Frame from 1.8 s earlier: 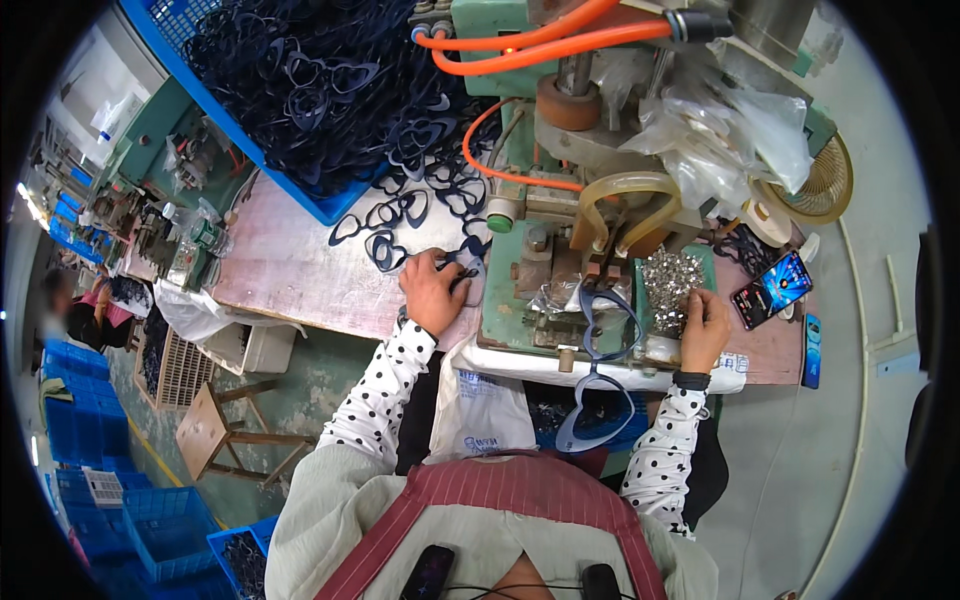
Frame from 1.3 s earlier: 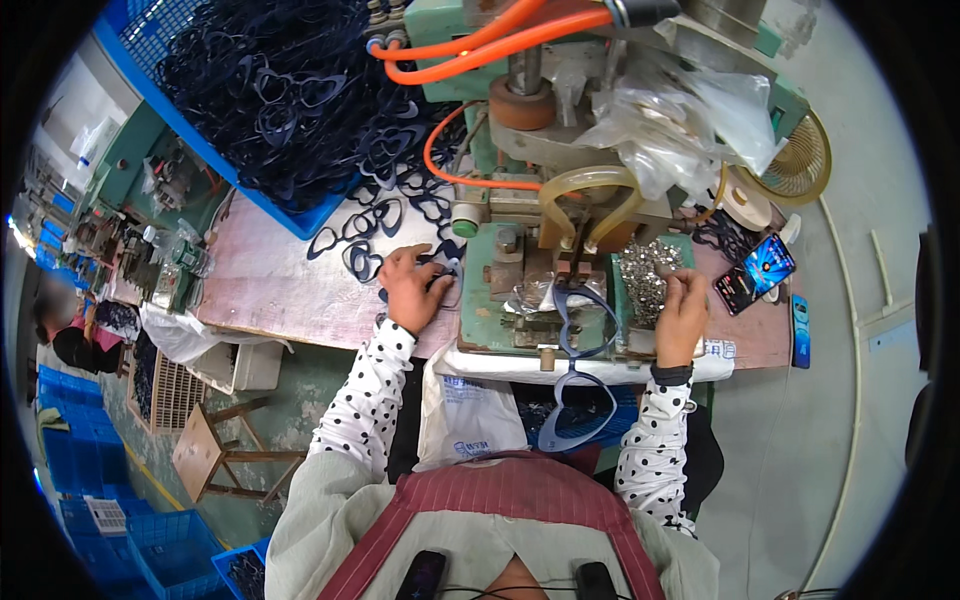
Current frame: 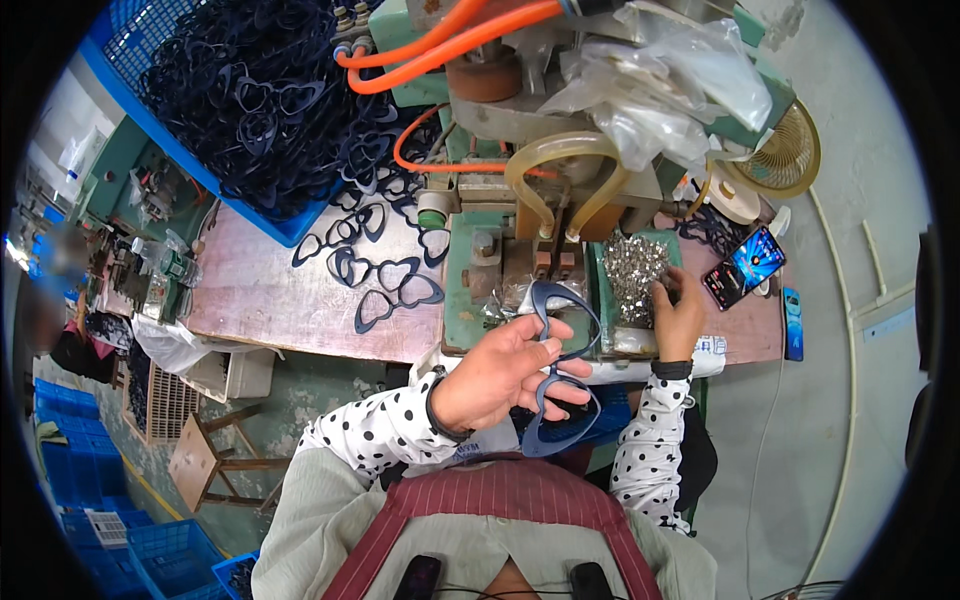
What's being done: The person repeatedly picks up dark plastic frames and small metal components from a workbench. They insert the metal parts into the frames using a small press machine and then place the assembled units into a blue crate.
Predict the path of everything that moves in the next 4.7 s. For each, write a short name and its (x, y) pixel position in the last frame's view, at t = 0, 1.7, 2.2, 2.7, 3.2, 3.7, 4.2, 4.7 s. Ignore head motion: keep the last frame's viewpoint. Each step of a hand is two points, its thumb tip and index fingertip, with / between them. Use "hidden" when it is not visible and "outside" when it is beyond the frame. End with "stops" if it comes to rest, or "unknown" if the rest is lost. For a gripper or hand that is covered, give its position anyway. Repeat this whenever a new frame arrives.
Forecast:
navy heart-shaped glasses frame: (398, 300) (544, 376) (564, 389) (567, 371) (577, 360) (577, 360) (578, 382) hidden
navy heart-shaped glasses frame: (374, 270) (374, 270) (374, 270) (374, 270) (373, 269) (356, 270) (545, 376) (553, 401)
left hand: (553, 340)/(565, 333) (560, 378)/(579, 363) (555, 403)/(579, 394) (563, 385)/(582, 375) (378, 248)/(360, 259) (366, 243)/(359, 247) (550, 371)/(576, 353) (549, 410)/(575, 400)
right hand: (653, 286)/(671, 269) (578, 296)/(576, 268) (587, 274)/(623, 232) (653, 308)/(666, 300) (662, 290)/(665, 286) (655, 288)/(656, 280) (576, 296)/(580, 269) (563, 283)/(598, 237)

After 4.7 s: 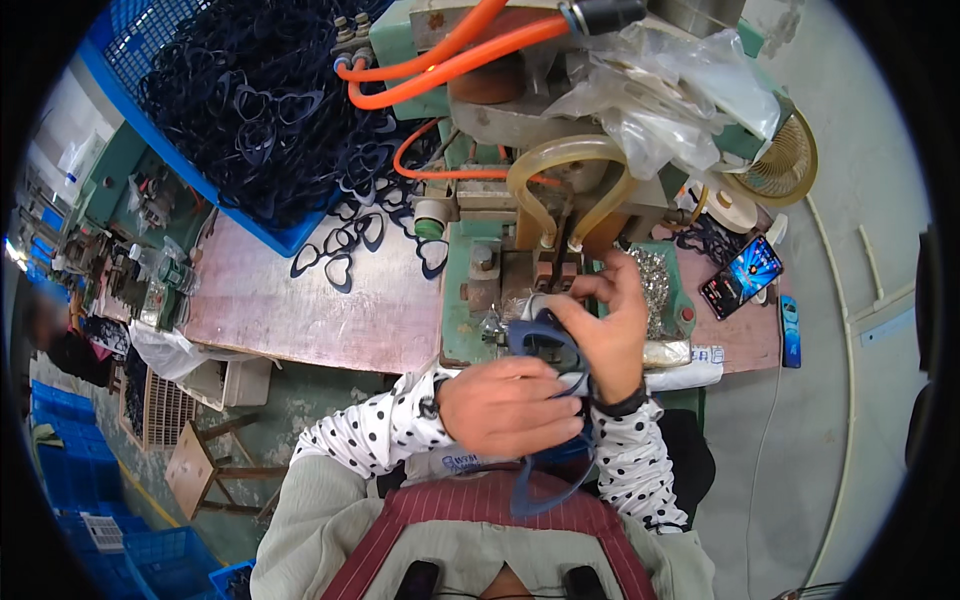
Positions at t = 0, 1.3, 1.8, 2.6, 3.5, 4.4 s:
navy heart-shaped glasses frame: (552, 415) (562, 384) stops
bunch of navy glasses frames: hidden (366, 42) (374, 145) (366, 252) (357, 275) (357, 258)
left hand: (548, 423)/(574, 413) (398, 44)/(390, 16) (392, 140)/(413, 125) (378, 282)/(405, 284) (369, 277)/(361, 254) (421, 271)/(426, 259)
right hand: (562, 296)/(597, 250) (660, 304)/(666, 306) (661, 299)/(666, 301) (662, 288)/(669, 290) (668, 280)/(674, 281) (663, 297)/(666, 289)

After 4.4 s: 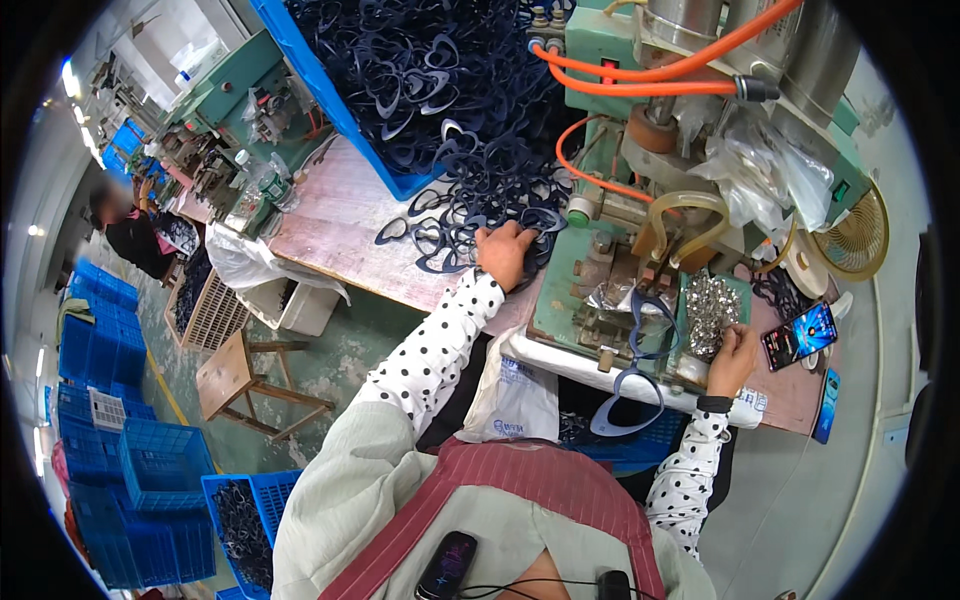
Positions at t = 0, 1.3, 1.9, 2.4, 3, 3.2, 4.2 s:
navy heart-shaped glasses frame: (510, 258) (573, 234) (637, 367) (637, 366) (637, 366) (637, 366) hidden
navy heart-shaped glasses frame: hidden hidden hidden hidden (528, 266) (584, 329) (616, 398)
left hand: (522, 247)/(529, 238) (588, 250)/(596, 235) (632, 395)/(658, 371) (550, 315)/(557, 296) (528, 266)/(531, 253) (596, 331)/(617, 318) (619, 401)/(644, 392)
right hand: (729, 331)/(733, 325) (640, 293)/(682, 266) (720, 353)/(736, 341) (721, 333)/(723, 328) (726, 334)/(730, 327) (711, 320)/(714, 312) (656, 296)/(694, 269)

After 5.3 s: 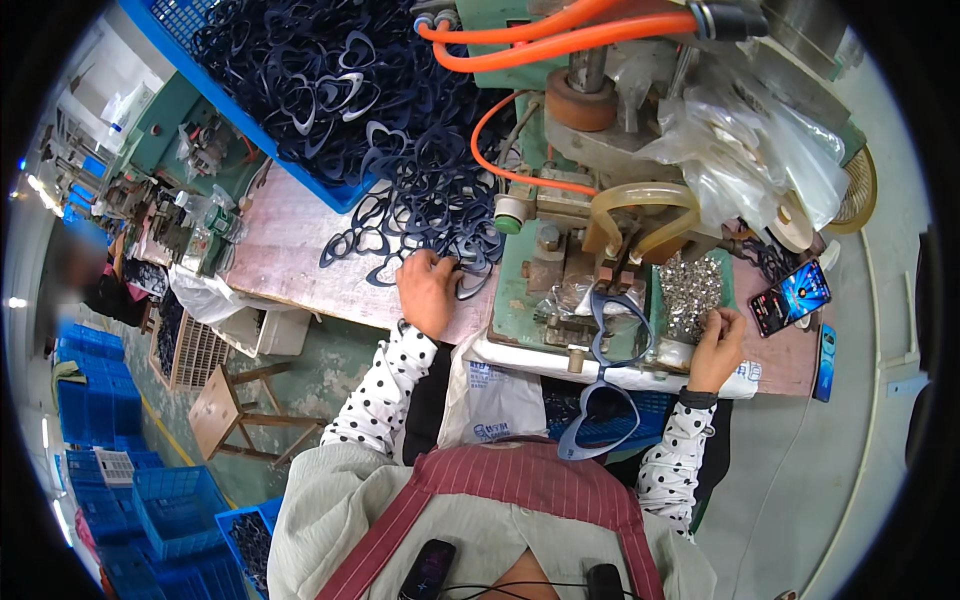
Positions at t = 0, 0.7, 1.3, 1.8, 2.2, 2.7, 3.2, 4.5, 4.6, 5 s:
navy heart-shaped glasses frame: (444, 274) (553, 339) (592, 407) (605, 377) (610, 376) (607, 374) (607, 374) hidden hidden hidden
navy heart-shaped glasses frame: hidden hidden hidden hidden hidden (396, 202) (517, 313) (593, 378) stops
left hand: (458, 274)/(454, 266) (557, 342)/(582, 330) (586, 412)/(622, 400) (603, 393)/(630, 387) (588, 381)/(617, 375) (406, 209)/(419, 198) (517, 308)/(535, 298) (601, 391)/(625, 385) (601, 391)/(625, 385) (502, 231)/(495, 217)
right hand: (716, 313)/(717, 312) (662, 297)/(666, 283) (610, 290)/(643, 258) (700, 311)/(713, 298) (704, 308)/(707, 307) (712, 311)/(716, 304) (678, 300)/(680, 286) (688, 322)/(703, 308) (685, 317)/(697, 310) (705, 309)/(706, 306)

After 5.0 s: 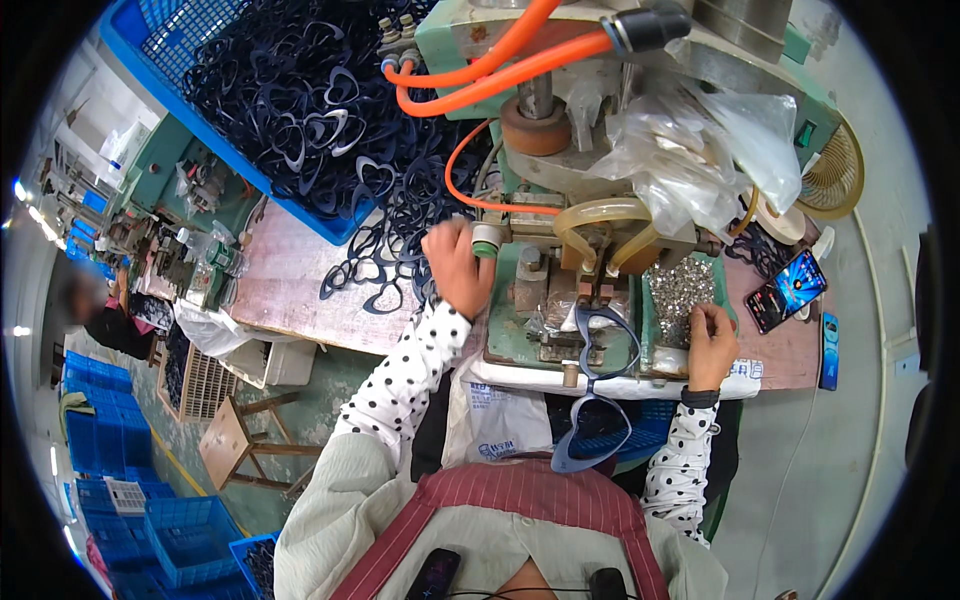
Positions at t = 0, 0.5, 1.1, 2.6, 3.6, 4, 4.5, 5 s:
navy heart-shaped glasses frame: hidden (460, 274) (569, 392) (599, 386) (602, 403) hidden hidden hidden
navy heart-shaped glasses frame: hidden hidden hidden (456, 276) (570, 396) (567, 425) (485, 323) (591, 388)
left hand: (489, 253)/(481, 240) (467, 261)/(452, 228) (596, 398)/(612, 375) (459, 285)/(472, 269) (590, 390)/(611, 378) (572, 425)/(594, 423) (519, 311)/(537, 290) (594, 398)/(618, 394)
right hand: (699, 311)/(700, 307) (694, 310)/(696, 301) (616, 319)/(632, 288) (691, 314)/(698, 313) (618, 316)/(619, 298) (600, 298)/(630, 265) (589, 303)/(627, 258) (688, 327)/(702, 312)

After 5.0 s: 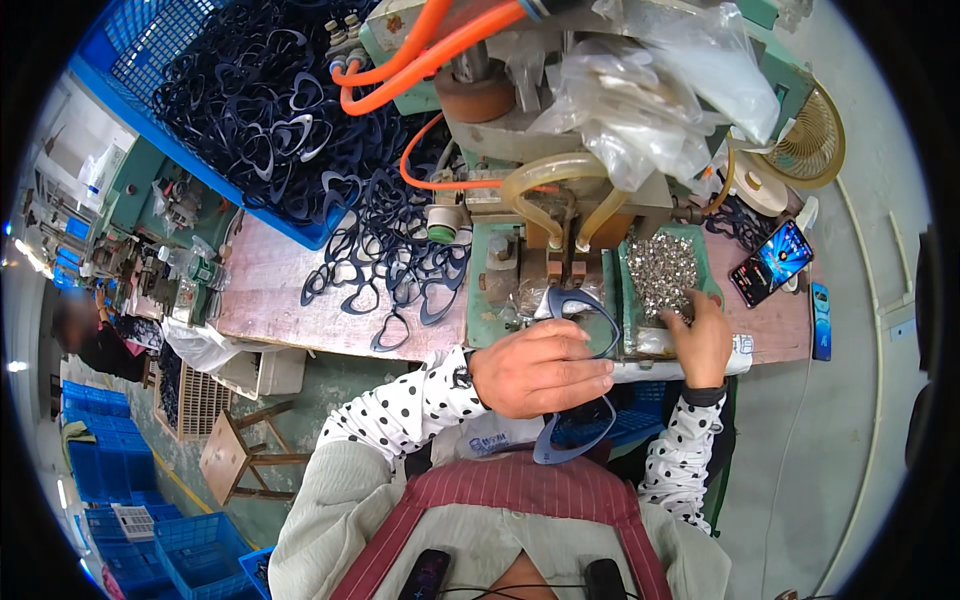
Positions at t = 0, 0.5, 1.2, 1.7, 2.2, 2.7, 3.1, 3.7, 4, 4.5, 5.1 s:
navy heart-shaped glasses frame: (578, 375) (583, 373) (583, 373) (595, 386) hidden hidden hidden hidden hidden hidden hidden
navy heart-shaped glasses frame: hidden hidden (364, 248) (559, 382) (566, 410) (579, 376) (576, 375) (576, 375) (576, 375) (576, 375) hidden
navy heart-shaped glasses frame: hidden hidden hidden hidden hidden hidden hidden (395, 259) (400, 243) (429, 303) (457, 312)
left hand: (577, 385)/(601, 379) (450, 232)/(434, 224) (366, 232)/(350, 209) (579, 392)/(597, 366) (569, 425)/(595, 413) (574, 390)/(609, 382) (523, 377)/(538, 376) (407, 276)/(415, 275) (402, 257)/(414, 248) (439, 283)/(442, 265) (490, 306)/(495, 273)
right hand: (673, 307)/(687, 291) (685, 291)/(689, 289) (677, 291)/(679, 286) (601, 300)/(597, 278) (571, 287)/(606, 242) (682, 305)/(694, 288) (684, 290)/(689, 289) (701, 294)/(701, 288) (675, 286)/(674, 279) (583, 294)/(600, 263) (569, 286)/(605, 244)

